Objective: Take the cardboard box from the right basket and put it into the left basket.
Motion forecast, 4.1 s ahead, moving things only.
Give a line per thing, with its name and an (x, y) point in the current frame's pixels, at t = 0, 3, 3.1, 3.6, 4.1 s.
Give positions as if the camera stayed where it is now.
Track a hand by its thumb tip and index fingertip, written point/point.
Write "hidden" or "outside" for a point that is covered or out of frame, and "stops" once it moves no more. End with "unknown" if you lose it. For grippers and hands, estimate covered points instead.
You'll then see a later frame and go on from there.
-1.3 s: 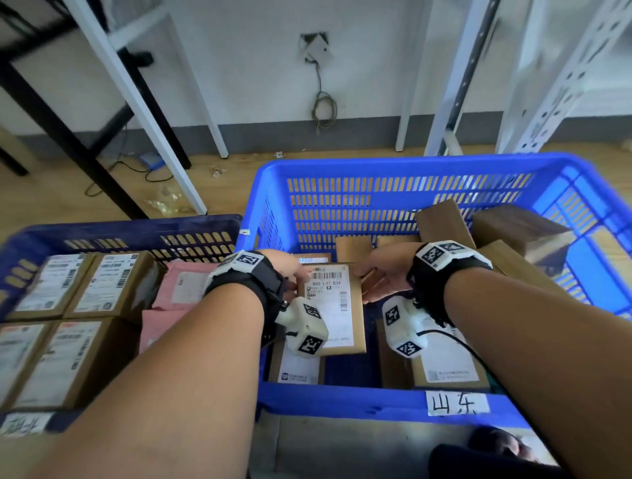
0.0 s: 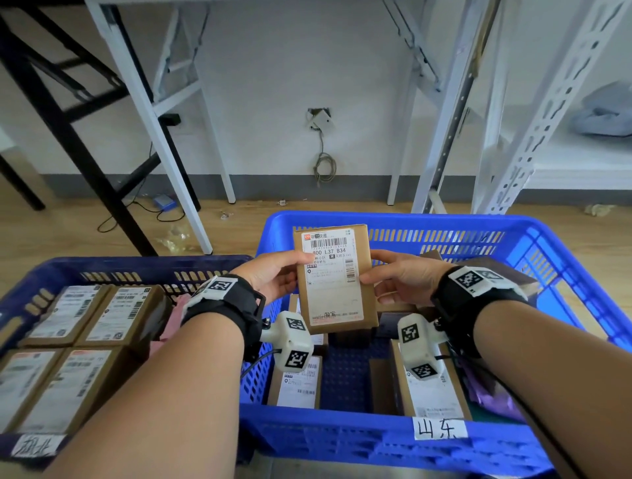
cardboard box with white label: (336, 278) (304, 302) stops
cardboard box with blue-edged label: (298, 381) (326, 381) (333, 378) (343, 311) (341, 264)
left hand: (314, 258)/(315, 256) (320, 363)/(309, 367) (322, 364)/(315, 365) (326, 289)/(321, 289) (318, 240)/(318, 250)
right hand: (359, 287)/(349, 262) (338, 370)/(342, 371) (343, 366)/(350, 365) (363, 296)/(357, 291) (368, 259)/(359, 257)

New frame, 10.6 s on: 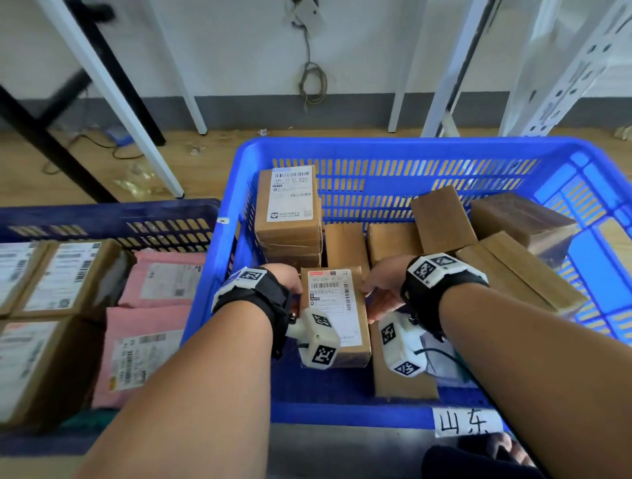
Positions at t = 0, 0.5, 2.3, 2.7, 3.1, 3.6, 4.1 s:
cardboard box with red-marked label: (336, 314) (306, 315) (289, 309) (289, 309) (289, 309) (289, 309) hidden
flat cardboard box: (403, 375) (403, 375) (398, 355) (398, 356) (392, 355) (371, 353) (385, 302)
right hand: (364, 290)/(367, 297) (341, 306)/(331, 312) (431, 317)/(429, 315) (420, 309)/(415, 311) (418, 325)/(415, 324) (417, 325)/(392, 325) (417, 275)/(420, 304)

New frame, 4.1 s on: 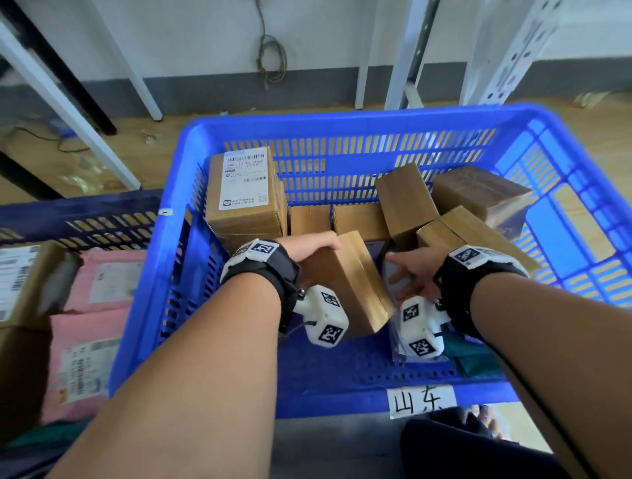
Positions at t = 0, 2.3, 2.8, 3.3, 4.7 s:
flat cardboard box: (348, 284) (247, 287) stops
large taped cardboard box: (476, 240) (476, 240) (476, 240) (476, 240) (434, 270)
left hand: (350, 250)/(333, 266) (225, 275)/(223, 273) (222, 272)/(217, 275) (295, 248)/(279, 253) (357, 284)/(348, 235)
right hand: (382, 254)/(386, 283) (277, 271)/(279, 275) (300, 262)/(298, 269) (388, 232)/(385, 235) (411, 239)/(440, 234)

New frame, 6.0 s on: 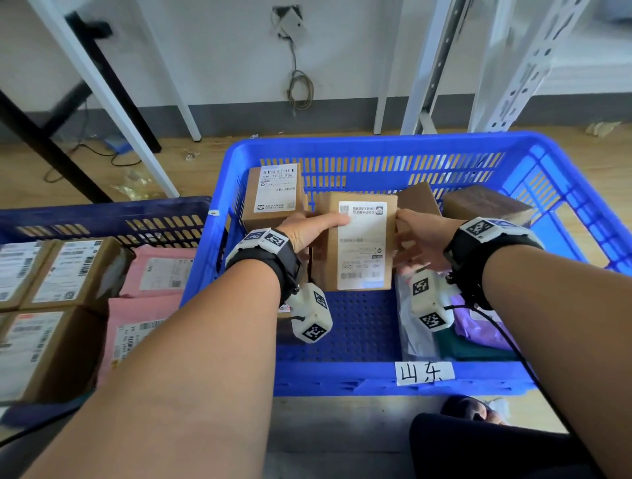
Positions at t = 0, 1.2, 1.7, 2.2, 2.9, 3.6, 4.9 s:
large taped cardboard box: (355, 241) (359, 252) (322, 281) (279, 262) (275, 262) (295, 258) (295, 258)
small narrow cardboard box: (326, 236) (326, 236) (326, 236) (326, 236) (326, 236) (326, 236) (323, 254)
left hand: (357, 215)/(332, 220) (347, 237)/(336, 248) (306, 248)/(295, 253) (251, 236)/(245, 238) (244, 229)/(241, 219) (291, 219)/(289, 215) (293, 222)/(292, 194)
right hand: (390, 214)/(383, 243) (385, 235)/(383, 242) (331, 270)/(327, 275) (290, 258)/(292, 266) (279, 251)/(284, 264) (361, 240)/(360, 246) (309, 260)/(340, 234)

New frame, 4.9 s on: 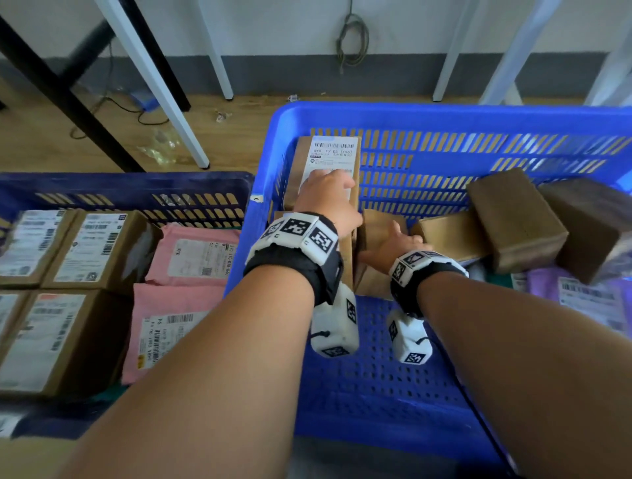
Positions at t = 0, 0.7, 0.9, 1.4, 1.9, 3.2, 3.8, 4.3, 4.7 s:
small narrow cardboard box: (379, 252) (486, 218) (507, 176) (421, 208) (393, 213) (383, 233) (379, 238) stops
left hand: (350, 213)/(350, 177) (393, 199)/(386, 186) (436, 142)/(402, 180) (341, 165)/(342, 167) (322, 196)/(328, 193) (324, 193)/(328, 186) (326, 196)/(323, 184) (339, 195)/(339, 185) (382, 199)/(381, 193)
right hand: (358, 255)/(396, 226) (482, 161)/(481, 187) (504, 173)/(489, 195) (424, 217)/(421, 218) (409, 233)/(403, 232) (374, 277)/(365, 263) (381, 286)/(367, 236) (406, 238)/(398, 213) (445, 251)/(432, 198)

